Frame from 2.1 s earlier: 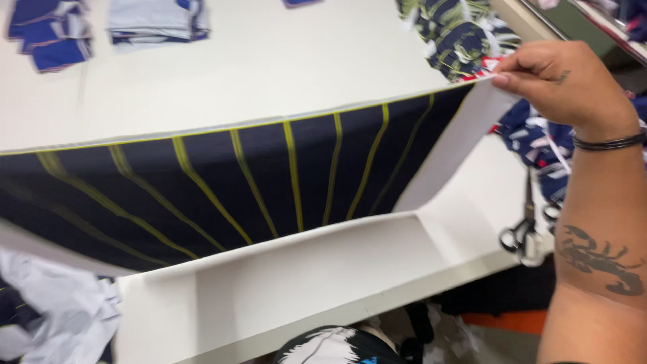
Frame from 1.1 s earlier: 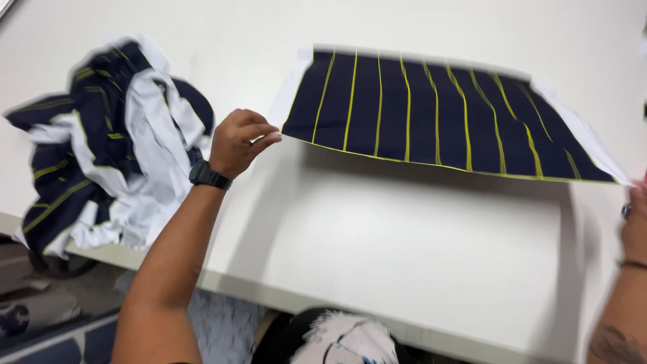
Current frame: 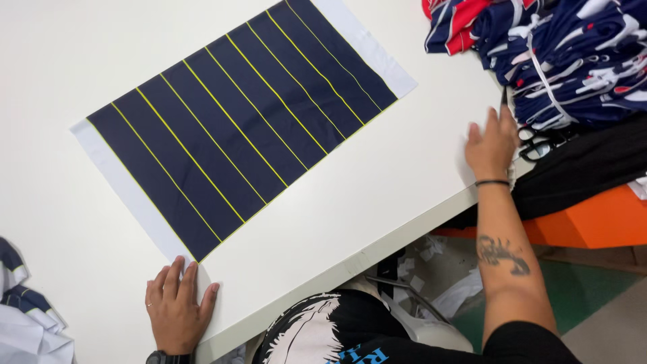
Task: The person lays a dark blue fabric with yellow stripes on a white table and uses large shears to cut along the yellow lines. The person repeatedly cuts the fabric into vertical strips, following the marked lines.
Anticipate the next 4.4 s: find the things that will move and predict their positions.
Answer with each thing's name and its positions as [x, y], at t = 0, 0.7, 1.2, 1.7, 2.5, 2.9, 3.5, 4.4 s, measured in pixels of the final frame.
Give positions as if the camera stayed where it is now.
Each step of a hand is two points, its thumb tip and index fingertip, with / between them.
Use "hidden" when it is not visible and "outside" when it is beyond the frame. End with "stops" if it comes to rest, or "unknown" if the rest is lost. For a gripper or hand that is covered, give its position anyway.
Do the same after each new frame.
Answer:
large black-handled shears: [504, 106] [523, 143] [524, 147] [392, 274] [181, 322] [174, 309] [153, 298] [136, 288]
left hand: [216, 283]/[194, 262] [356, 174]/[329, 143] [447, 210]/[447, 174] [218, 255]/[214, 247] [226, 250]/[223, 242] stops
right hand: [471, 131]/[489, 114] [495, 169]/[514, 170] [513, 162]/[521, 170] [425, 284]/[419, 253] [288, 320]/[296, 322] [281, 312]/[297, 318] [269, 299]/[288, 309] [262, 287]/[283, 299]

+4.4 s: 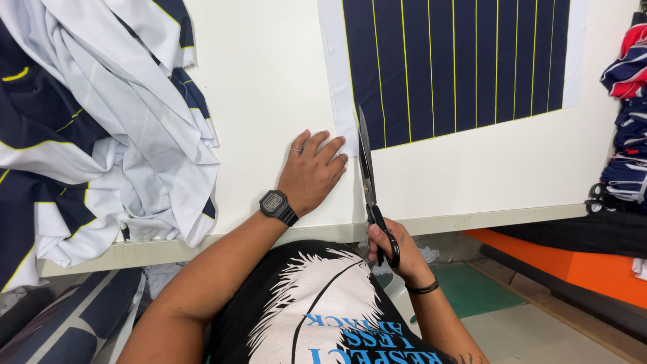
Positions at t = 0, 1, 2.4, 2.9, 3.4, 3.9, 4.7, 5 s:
large black-handled shears: [371, 196] [369, 175] [370, 157] [367, 152] [366, 136] [366, 119] [366, 103] [367, 101]
left hand: [343, 169]/[343, 158] [341, 167]/[342, 155] [346, 113]/[343, 98] [346, 111]/[340, 99] [346, 111]/[340, 99] [347, 112]/[339, 105] [342, 58]/[336, 43] [342, 55]/[336, 42]
right hand: [371, 225]/[373, 241] [368, 205]/[372, 224] [371, 188]/[375, 209] [366, 181]/[370, 203] [363, 168]/[370, 190] [368, 149]/[368, 174] [370, 133]/[369, 161] [366, 132]/[370, 158]

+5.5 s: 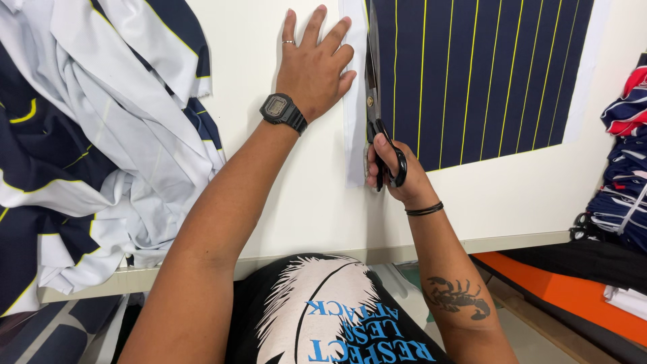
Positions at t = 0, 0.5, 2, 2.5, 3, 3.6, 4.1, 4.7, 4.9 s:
large black-handled shears: [373, 103] [372, 94] [370, 80] [370, 74] [369, 62] [409, 158] [405, 270] [391, 233] [390, 225]
white fabric edge strip: hidden hidden [354, 114] [354, 114] [354, 114] [332, 133] hidden hidden hidden
right hand: [380, 133]/[373, 160] [377, 122]/[371, 150] [375, 99]/[370, 130] [372, 91]/[369, 123] [376, 71]/[369, 108] [401, 207]/[397, 209] [416, 304]/[398, 297] [400, 267]/[385, 268] [400, 260]/[384, 262]

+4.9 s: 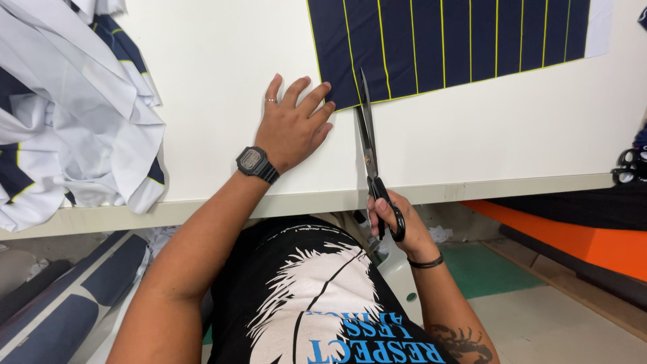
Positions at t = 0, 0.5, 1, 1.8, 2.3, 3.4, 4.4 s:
large black-handled shears: [371, 165] [371, 165] [370, 166] [370, 159] [367, 142] [364, 118] [361, 106]
left hand: [327, 126]/[329, 107] [329, 127]/[330, 109] [330, 127]/[331, 110] [330, 126]/[331, 108] [329, 125]/[331, 107] [329, 124]/[330, 107] [334, 66]/[327, 42]
right hand: [380, 200]/[370, 209] [376, 200]/[368, 210] [377, 201]/[369, 212] [375, 191]/[370, 208] [369, 174]/[369, 194] [368, 150]/[364, 173] [366, 137]/[362, 162]

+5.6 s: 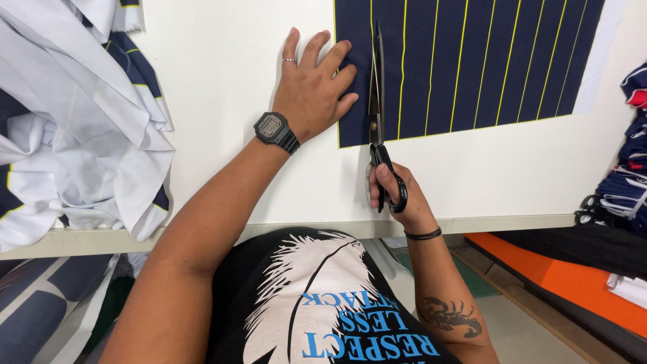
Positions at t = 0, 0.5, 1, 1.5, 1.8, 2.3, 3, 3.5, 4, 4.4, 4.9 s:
large black-handled shears: [377, 128] [377, 110] [375, 105] [380, 92] [381, 90] [380, 72] [377, 55] [377, 49] [379, 35] [377, 24] [374, 13]
left hand: [353, 97]/[348, 73] [353, 98]/[348, 74] [359, 46]/[350, 18] [356, 44]/[349, 15] [356, 46]/[346, 22] [359, 48]/[348, 25] [356, 50]/[348, 26] [355, 53]/[346, 26] unknown
right hand: [380, 163]/[372, 183] [376, 144]/[373, 168] [382, 138]/[370, 163] [378, 125]/[375, 151] [388, 119]/[378, 149] [387, 98]/[375, 131] [388, 76]/[375, 114] [375, 75]/[375, 107] [385, 59]/[374, 98] [381, 48]/[372, 88] [385, 33]/[374, 77]

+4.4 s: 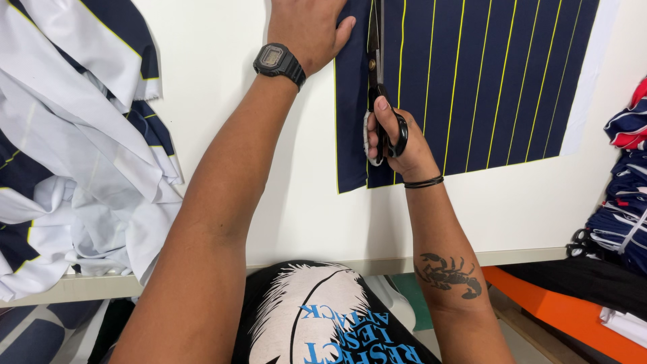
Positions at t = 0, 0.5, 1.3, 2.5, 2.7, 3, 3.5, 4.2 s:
large black-handled shears: [376, 73] [374, 63] [375, 57] [423, 269] [410, 272] [395, 256] [399, 249] [395, 226]
left hand: [351, 18]/[339, 1] [349, 23]/[338, 3] [347, 29]/[339, 3] [361, 205]/[372, 182] [356, 211]/[368, 184] [363, 206]/[375, 178] [370, 200]/[381, 179] [363, 195]/[370, 168]
right hand: [380, 96]/[371, 128] [384, 83]/[372, 118] [386, 76]/[373, 112] [402, 299]/[394, 295] [390, 301]/[382, 295] [378, 285]/[374, 280] [405, 278]/[385, 278] [400, 260]/[387, 262]

